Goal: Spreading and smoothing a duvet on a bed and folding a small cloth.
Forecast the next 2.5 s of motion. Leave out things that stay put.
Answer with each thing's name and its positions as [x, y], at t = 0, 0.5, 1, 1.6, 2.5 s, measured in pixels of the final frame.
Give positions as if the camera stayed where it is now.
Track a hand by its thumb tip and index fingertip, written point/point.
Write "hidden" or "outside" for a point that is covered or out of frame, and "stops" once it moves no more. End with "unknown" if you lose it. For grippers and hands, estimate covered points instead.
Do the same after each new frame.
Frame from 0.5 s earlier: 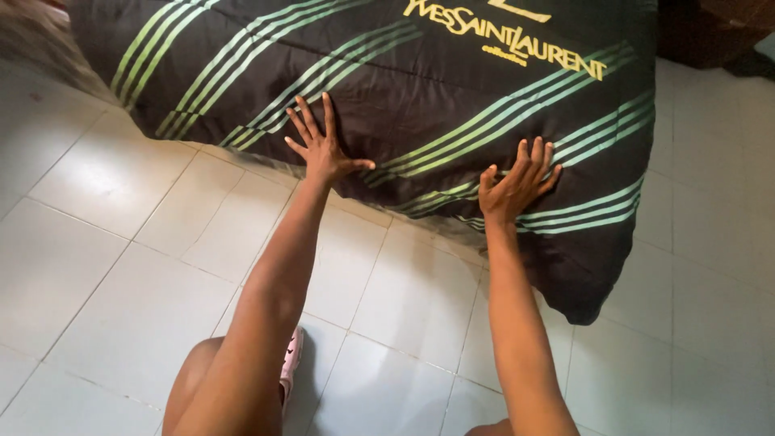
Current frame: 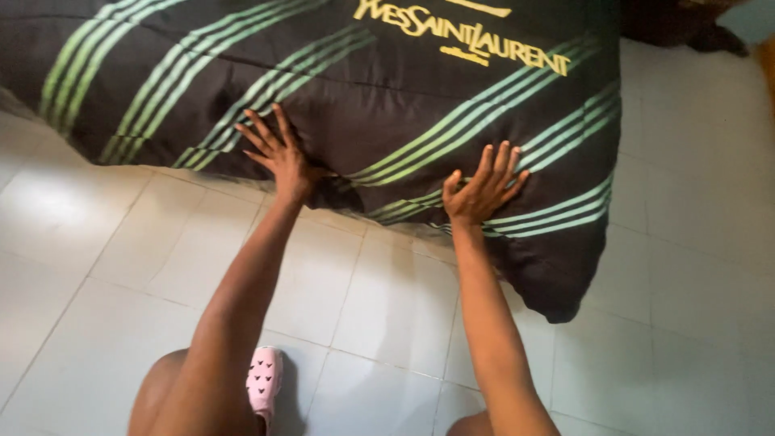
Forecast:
black duvet with green stripes and gold logos: [363, 85] [364, 95] [389, 91] [340, 35] outside
left hand: [339, 169]/[274, 107] [418, 168]/[405, 119] [421, 163]/[410, 121] [401, 172]/[392, 121] [129, 241]/[135, 135]
right hand: [462, 169]/[492, 146] [466, 172]/[495, 143] [458, 179]/[491, 152] [447, 179]/[489, 148] [290, 300]/[345, 257]

